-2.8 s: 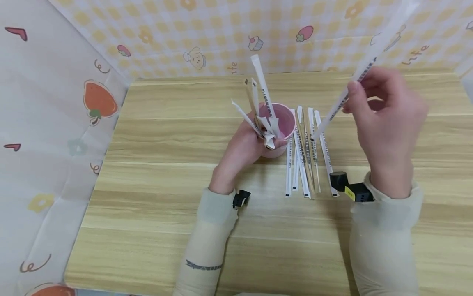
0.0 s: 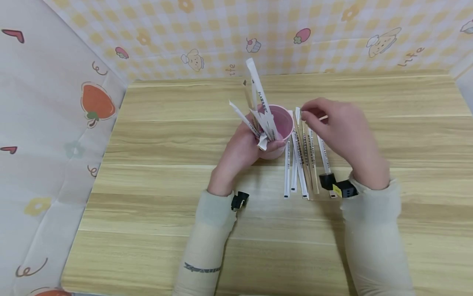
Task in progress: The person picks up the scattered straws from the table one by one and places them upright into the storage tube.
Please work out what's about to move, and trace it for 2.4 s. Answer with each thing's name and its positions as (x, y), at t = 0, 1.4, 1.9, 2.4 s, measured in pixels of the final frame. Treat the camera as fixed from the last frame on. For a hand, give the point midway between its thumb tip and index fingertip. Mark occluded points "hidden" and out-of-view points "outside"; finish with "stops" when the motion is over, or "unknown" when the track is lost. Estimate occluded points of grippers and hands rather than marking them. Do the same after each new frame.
brown paper-wrapped straw: (304, 156) (303, 159) (305, 154) (309, 126)
right hand: (300, 113) (298, 142) (302, 139) (307, 116)

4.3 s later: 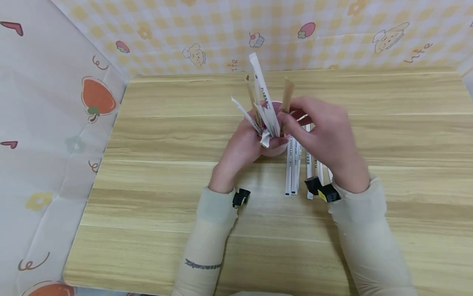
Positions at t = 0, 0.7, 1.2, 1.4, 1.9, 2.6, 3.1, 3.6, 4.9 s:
brown paper-wrapped straw: (286, 103) (281, 115) (294, 119) (290, 121) stops
white paper-wrapped straw: (330, 174) (330, 174) (330, 174) (330, 174) (330, 174) (325, 151) (327, 146) (334, 107) (318, 91)
right hand: (281, 113) (278, 127) (295, 124) (306, 114) (321, 120) (320, 138) (322, 132) (331, 95) (315, 91)

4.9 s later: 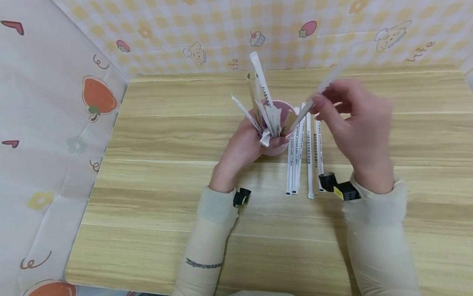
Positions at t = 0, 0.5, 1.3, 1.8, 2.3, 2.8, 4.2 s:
white paper-wrapped straw: (319, 93) (298, 105) (290, 114) (279, 92) stops
right hand: (316, 92) (293, 114) (292, 127) (310, 112) (319, 117) (317, 133) unknown

